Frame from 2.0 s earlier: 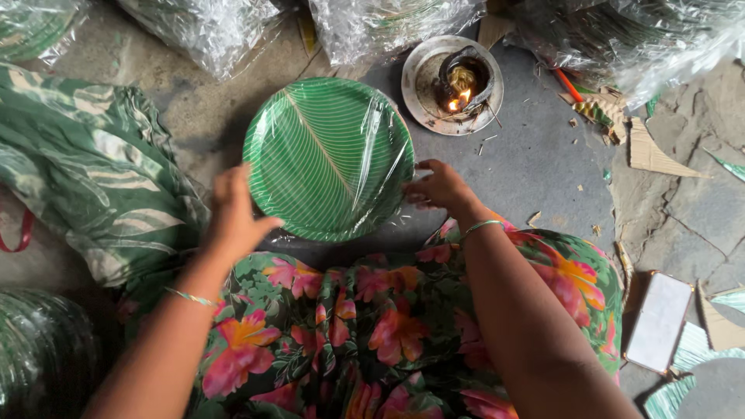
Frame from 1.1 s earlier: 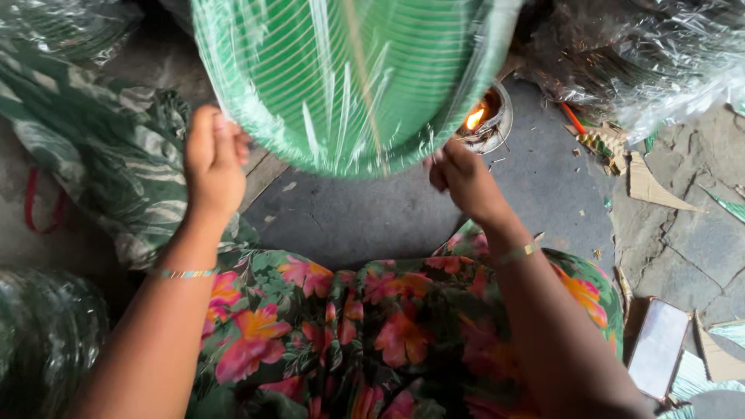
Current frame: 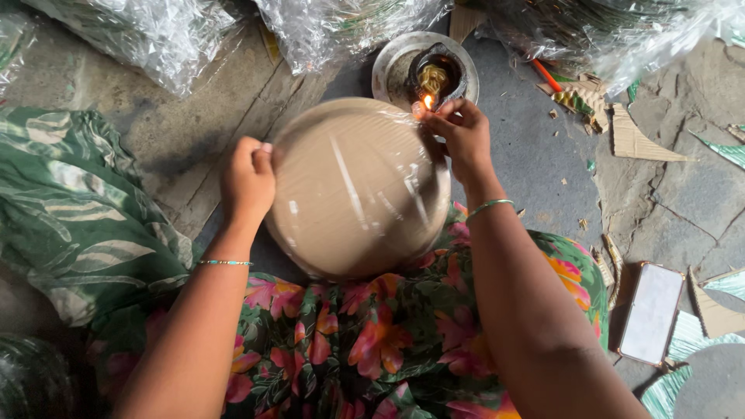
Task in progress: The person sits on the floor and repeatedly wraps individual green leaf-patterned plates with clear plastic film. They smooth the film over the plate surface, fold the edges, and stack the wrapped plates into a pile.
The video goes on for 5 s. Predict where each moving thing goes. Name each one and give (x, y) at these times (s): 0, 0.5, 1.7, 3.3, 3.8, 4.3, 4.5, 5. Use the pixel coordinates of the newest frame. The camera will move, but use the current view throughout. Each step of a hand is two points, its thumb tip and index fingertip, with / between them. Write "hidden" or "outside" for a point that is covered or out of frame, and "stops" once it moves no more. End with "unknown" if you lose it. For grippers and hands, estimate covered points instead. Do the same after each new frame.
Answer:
plastic-wrapped green leaf-patterned plates: (357, 189) (350, 229) (324, 206) hidden hidden hidden hidden hidden
plastic-wrapped green leaf-patterned plates: hidden hidden hidden outside outside (272, 12) (266, 197) (282, 147)
left hand: (264, 145)/(259, 151) (308, 156)/(306, 153) (253, 232)/(210, 194) outside unknown
right hand: (430, 116)/(441, 112) (366, 166)/(361, 157) (416, 178)/(403, 162) (401, 143)/(395, 131) (384, 137)/(378, 128) (530, 76)/(499, 26) (453, 66)/(427, 71) (411, 197)/(417, 190)

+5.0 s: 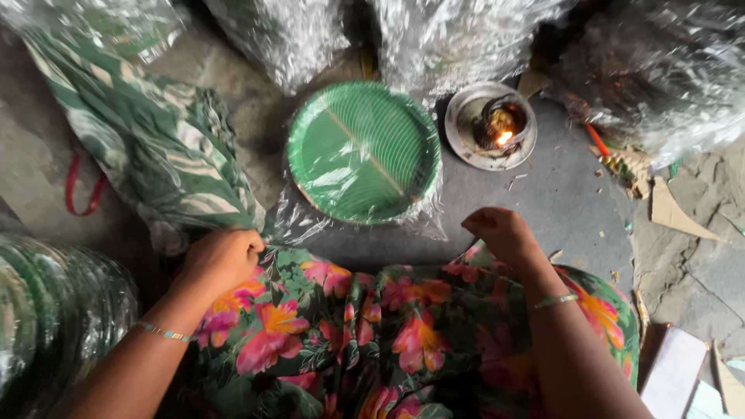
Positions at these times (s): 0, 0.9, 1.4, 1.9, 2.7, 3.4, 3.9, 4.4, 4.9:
plastic-wrapped green leaf-patterned plates: (363, 152) (360, 196) (437, 30) (406, 205) (415, 214) (424, 246) (433, 218) (412, 214) (378, 213)
left hand: (261, 248)/(259, 238) (268, 241)/(269, 237) (278, 123)/(274, 117) (357, 130)/(353, 125) (388, 131)/(381, 129) (333, 144)/(341, 156) (353, 219)/(349, 219) (356, 225)/(343, 212) (311, 218)/(295, 183)
right hand: (465, 218)/(470, 215) (481, 232)/(470, 216) (448, 162)/(442, 184) (475, 159)/(484, 158) (492, 161)/(500, 160) (368, 181)/(367, 156) (510, 148)/(504, 154) (495, 159)/(491, 166) (466, 201)/(474, 191)

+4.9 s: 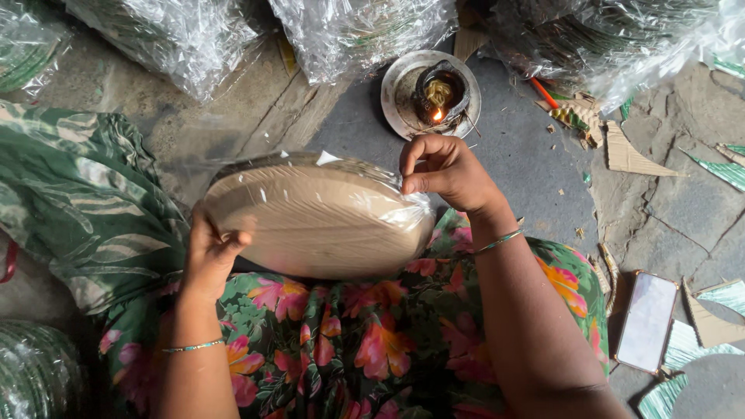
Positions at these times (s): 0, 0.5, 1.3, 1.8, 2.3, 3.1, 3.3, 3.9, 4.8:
plastic-wrapped green leaf-patterned plates: (317, 218) (309, 172) (354, 271) (335, 217) (380, 191) (358, 234) (363, 213) (342, 197) outside
left hand: (247, 236)/(226, 199) (280, 252)/(259, 204) (104, 193)/(104, 184) (228, 150)/(226, 153) (304, 147)/(298, 154) (356, 147)/(355, 142) (298, 126)/(291, 132) (279, 207)/(258, 186) outside
right hand: (404, 188)/(410, 176) (386, 181)/(395, 164) (491, 115)/(480, 105) (413, 135)/(415, 136) (444, 126)/(452, 125) (378, 162)/(379, 155) (410, 131)/(414, 133) (434, 161)/(432, 152) outside

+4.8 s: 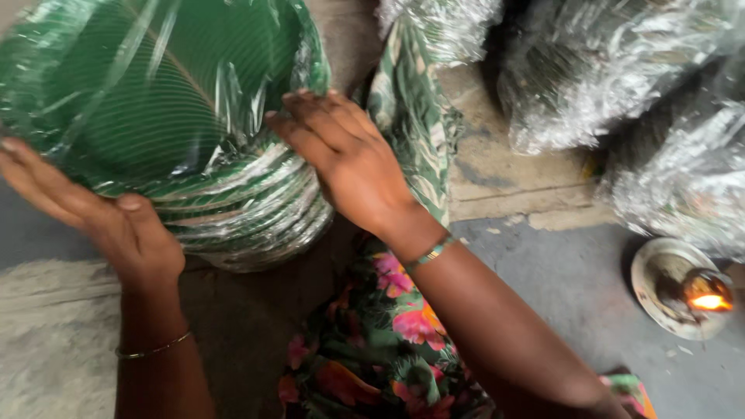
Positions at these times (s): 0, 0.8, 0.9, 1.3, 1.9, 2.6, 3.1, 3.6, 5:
plastic-wrapped green leaf-patterned plates: hidden outside outside outside (658, 251) (545, 260) (557, 255) outside (567, 318)
left hand: (125, 197)/(29, 166) (713, 118)/(676, 123) (738, 131)/(693, 146) unknown
right hand: (318, 152)/(282, 121) (666, 319)/(670, 306) (653, 308)/(657, 296) (668, 309)/(669, 299) outside (587, 357)/(595, 358) (597, 336)/(586, 331) outside (678, 324)/(688, 329)

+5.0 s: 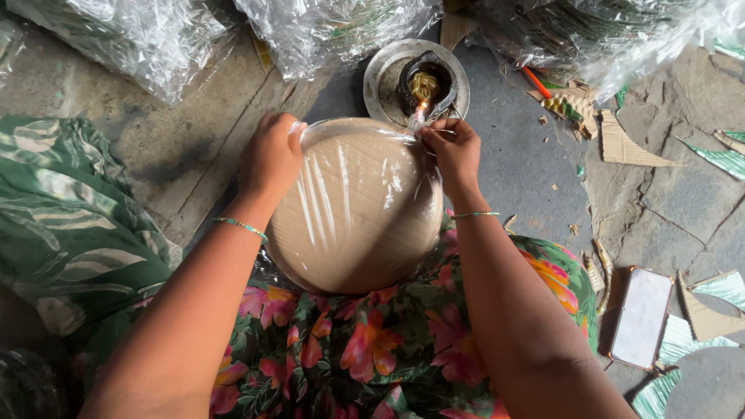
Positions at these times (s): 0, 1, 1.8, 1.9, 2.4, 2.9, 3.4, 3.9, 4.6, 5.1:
plastic-wrapped green leaf-patterned plates: (353, 206) (323, 241) (353, 205) (342, 206) (280, 216) (279, 171) (271, 288) (282, 175) (355, 195) (331, 236)
left hand: (299, 127)/(295, 125) (173, 189)/(197, 204) (291, 239)/(274, 221) (275, 231)/(257, 217) (243, 255)/(190, 213) (231, 239)/(207, 204) (71, 288)/(71, 287) (143, 153)/(144, 157) (269, 148)/(263, 154) (320, 157)/(316, 156)
right hand: (422, 127)/(430, 125) (328, 170)/(323, 161) (423, 120)/(424, 130) (414, 124)/(415, 130) (363, 186)/(373, 138) (370, 203)/(377, 191) (465, 208)/(436, 185) (390, 138)/(395, 142) (426, 124)/(438, 121) (363, 166)/(358, 160)

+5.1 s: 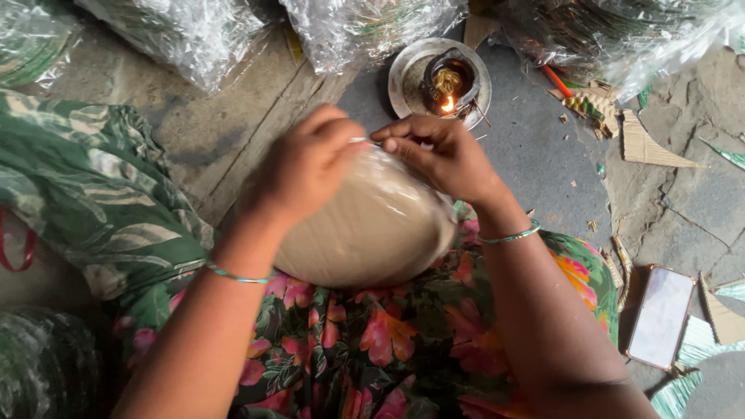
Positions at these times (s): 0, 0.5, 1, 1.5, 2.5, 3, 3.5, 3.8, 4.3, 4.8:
plastic-wrapped green leaf-patterned plates: (355, 219) (385, 199) (347, 186) outside hidden hidden hidden hidden hidden hidden
plastic-wrapped green leaf-patterned plates: hidden hidden hidden outside outside outside (266, 54) (272, 158) (303, 148) (294, 167)
left hand: (349, 141)/(345, 140) (309, 154)/(298, 163) (284, 186)/(260, 162) outside outside unknown
right hand: (389, 152)/(384, 147) (443, 116)/(440, 127) (429, 142)/(421, 131) outside (411, 148)/(406, 133) (400, 131)/(397, 120) (488, 83)/(472, 46) (425, 91)/(427, 88) (397, 201)/(415, 182) (375, 192)/(373, 196)

